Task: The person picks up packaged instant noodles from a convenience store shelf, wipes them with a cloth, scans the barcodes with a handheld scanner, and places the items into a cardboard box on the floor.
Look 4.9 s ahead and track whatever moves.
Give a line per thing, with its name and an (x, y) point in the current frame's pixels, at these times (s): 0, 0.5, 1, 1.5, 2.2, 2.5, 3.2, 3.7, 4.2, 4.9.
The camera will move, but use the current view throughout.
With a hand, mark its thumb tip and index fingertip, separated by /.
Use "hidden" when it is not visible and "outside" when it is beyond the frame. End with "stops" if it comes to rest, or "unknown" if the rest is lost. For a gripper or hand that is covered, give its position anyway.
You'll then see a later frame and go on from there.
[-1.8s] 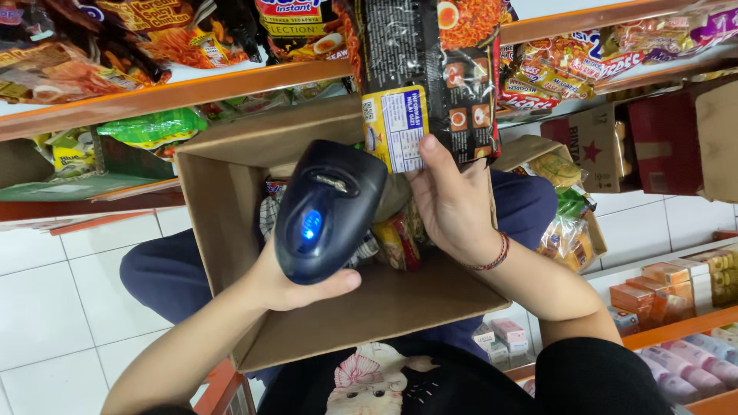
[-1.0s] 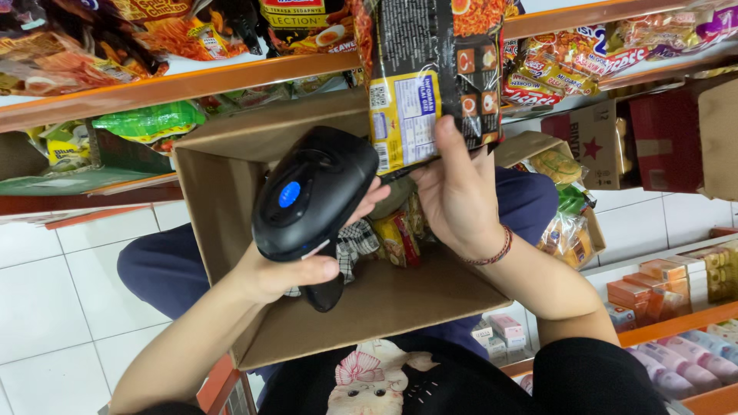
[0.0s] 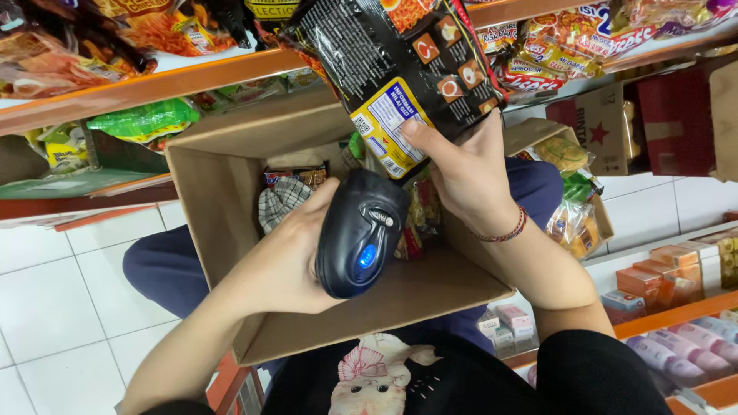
black handheld barcode scanner: (360, 233) (371, 248) (371, 247) (327, 210) hidden hidden (309, 210) stops
black Sedaap instant noodle packet: (398, 71) (395, 74) (395, 82) (383, 100) (312, 105) (266, 132) outside outside outside outside
left hand: (360, 290)/(368, 232) (361, 295)/(374, 236) (358, 299)/(364, 238) (310, 236)/(355, 188) (334, 238)/(289, 175) (314, 221)/(245, 152) outside outside outside outside
right hand: (407, 127)/(428, 70) (402, 127)/(420, 73) (401, 131)/(416, 82) (391, 149)/(413, 98) (351, 198)/(392, 102) (345, 244)/(335, 136) (116, 178)/(101, 134) outside outside outside

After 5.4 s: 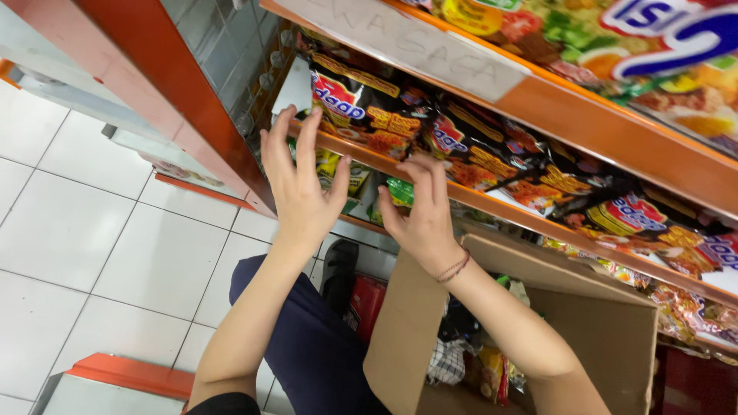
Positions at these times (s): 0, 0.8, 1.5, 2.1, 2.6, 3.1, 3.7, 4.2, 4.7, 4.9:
black Sedaap instant noodle packet: hidden hidden hidden (440, 270) (648, 390) outside outside (697, 399) (708, 401) (704, 401)
left hand: (344, 158)/(315, 111) (539, 318)/(550, 300) (434, 296)/(431, 284) (466, 306)/(471, 292) (621, 372)/(619, 337) outside/(710, 401) (707, 388)/(697, 383) (667, 363)/(667, 354) (497, 363)/(542, 349) (511, 348)/(538, 348)
right hand: (383, 187)/(403, 161) (550, 334)/(557, 319) (587, 360)/(596, 354) (591, 359)/(599, 352) (679, 402)/(661, 362) (649, 400)/(661, 380) (687, 387)/(658, 366) outside outside outside

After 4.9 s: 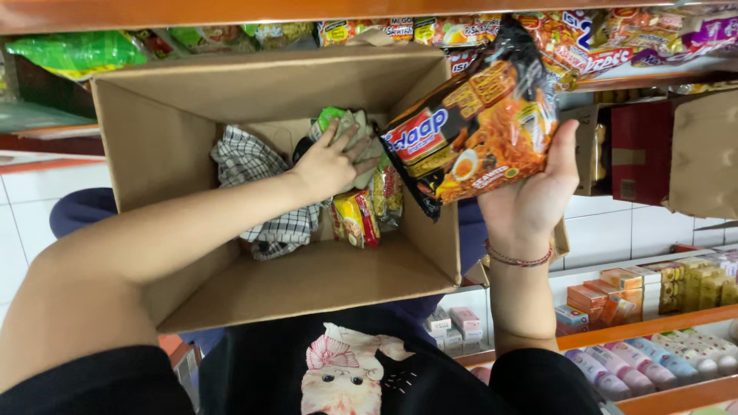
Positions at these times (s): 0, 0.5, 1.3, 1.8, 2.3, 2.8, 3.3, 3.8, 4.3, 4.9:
black Sedaap instant noodle packet: (473, 124) (473, 119) (480, 100) (235, 86) (255, 76) (426, 22) (330, 90) (373, 71) (376, 110) (362, 100)
pale green cloth: (362, 148) (366, 162) (293, 63) (278, 87) (333, 84) (218, 33) (173, 145) (257, 161) (255, 45) (251, 18)
left hand: (348, 172)/(377, 159) (360, 179)/(384, 155) (266, 103)/outside (329, 160)/(328, 82) (335, 173)/(371, 124) (251, 96)/(244, 47) (236, 190)/(187, 97) (261, 206)/(285, 179) (324, 145)/(323, 40) (323, 127)/(320, 36)
right hand: (576, 121)/(525, 83) (582, 116)/(536, 76) (580, 98)/(546, 57) (372, 57)/(318, 51) (405, 50)/(341, 28) (581, 38)/outside (427, 57)/outside (447, 55)/(394, 39) (385, 110)/(362, 65) (409, 55)/(362, 31)

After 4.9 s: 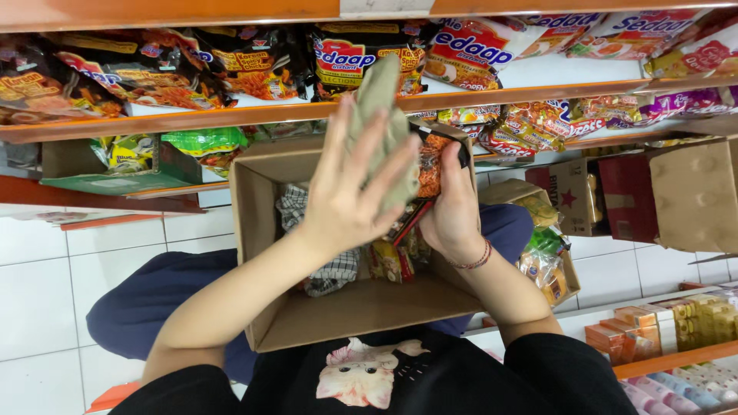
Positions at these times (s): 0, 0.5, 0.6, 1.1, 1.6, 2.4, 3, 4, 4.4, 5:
black Sedaap instant noodle packet: (424, 173) (426, 159) (437, 161) (452, 173) (528, 179) (461, 207) (455, 192) (398, 191) (402, 177) (409, 154)
pale green cloth: (384, 138) (359, 250) (326, 251) (394, 196) (405, 215) (401, 227) stops
black and white checked cloth: (321, 259) (321, 259) (321, 259) (321, 259) (321, 259) (321, 259) (362, 237) (267, 148) (411, 164) (436, 211)
left hand: (406, 193)/(418, 144) (350, 265)/(372, 250) (336, 261)/(348, 235) (397, 242)/(419, 189) (398, 240)/(393, 194) (324, 269)/(315, 243) (326, 248)/(339, 220) (297, 192)/(186, 147) (421, 248)/(453, 195) (442, 270)/(445, 234)
right hand: (459, 146)/(422, 129) (499, 130)/(455, 110) (512, 125)/(466, 104) (521, 137)/(463, 115) (634, 172)/(591, 138) (525, 179)/(490, 166) (518, 169)/(488, 161) (449, 162)/(411, 161) (445, 180)/(413, 165) (474, 173)/(426, 160)

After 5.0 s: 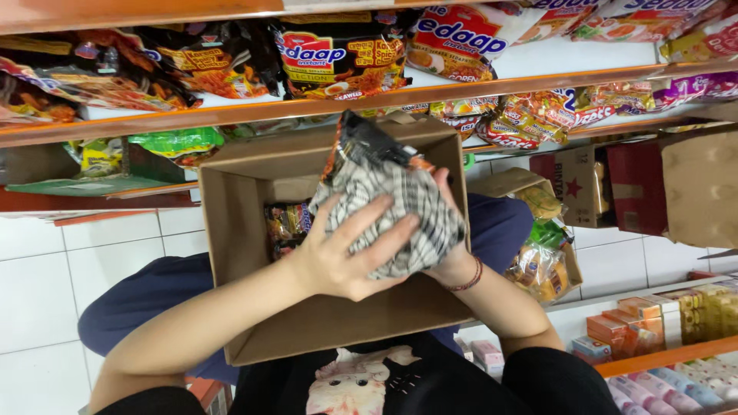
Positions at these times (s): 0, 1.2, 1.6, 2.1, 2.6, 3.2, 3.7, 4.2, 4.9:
black handheld barcode scanner: (299, 294) (299, 294) (299, 294) (299, 294) (299, 294) (299, 294) (346, 271) (282, 258) outside
black Sedaap instant noodle packet: (375, 150) (367, 169) (382, 182) (374, 174) (455, 225) (409, 183) (414, 183) (444, 184) (374, 217)
black and white checked cloth: (390, 213) (316, 257) (282, 258) (292, 298) (171, 240) (279, 252) (266, 218) stops
left hand: (406, 272)/(406, 236) (377, 323)/(383, 324) (355, 280)/(371, 269) (378, 314)/(403, 291) (298, 219)/(314, 173) (331, 246)/(317, 222) (331, 226)/(331, 213) (324, 223)/(331, 181) (304, 232)/(311, 198)
right hand: (442, 170)/(393, 156) (397, 195)/(356, 170) (431, 222)/(374, 206) (434, 198)/(364, 200) (446, 247)/(414, 180) (399, 235)/(438, 158) (401, 233)/(450, 151) (492, 196)/(451, 158) (395, 262)/(361, 171)

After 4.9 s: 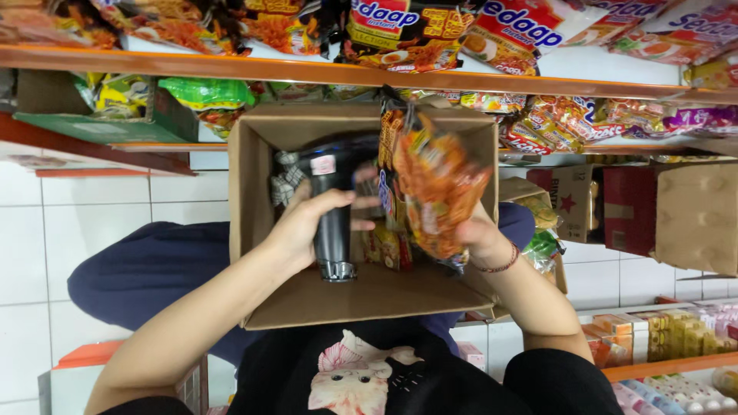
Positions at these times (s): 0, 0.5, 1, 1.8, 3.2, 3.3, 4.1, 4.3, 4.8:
black handheld barcode scanner: (332, 190) (323, 184) (337, 200) (403, 248) (303, 191) (304, 195) (292, 200) (286, 202) (270, 208)
black Sedaap instant noodle packet: (429, 182) (407, 156) (413, 163) (459, 120) (431, 143) (427, 144) (354, 166) (364, 155) (286, 25)
left hand: (347, 194)/(353, 164) (329, 225)/(334, 181) (343, 253)/(346, 192) (392, 273)/(391, 223) (307, 225)/(320, 192) (307, 220)/(313, 196) (335, 212)/(298, 133) (328, 235)/(302, 124) (245, 80)/outside
right hand: (454, 224)/(415, 139) (410, 211)/(431, 122) (420, 218)/(492, 118) (476, 175)/(468, 140) (429, 207)/(453, 161) (424, 208)/(449, 161) (382, 203)/(425, 126) (388, 183)/(394, 142) (321, 66)/(344, 1)

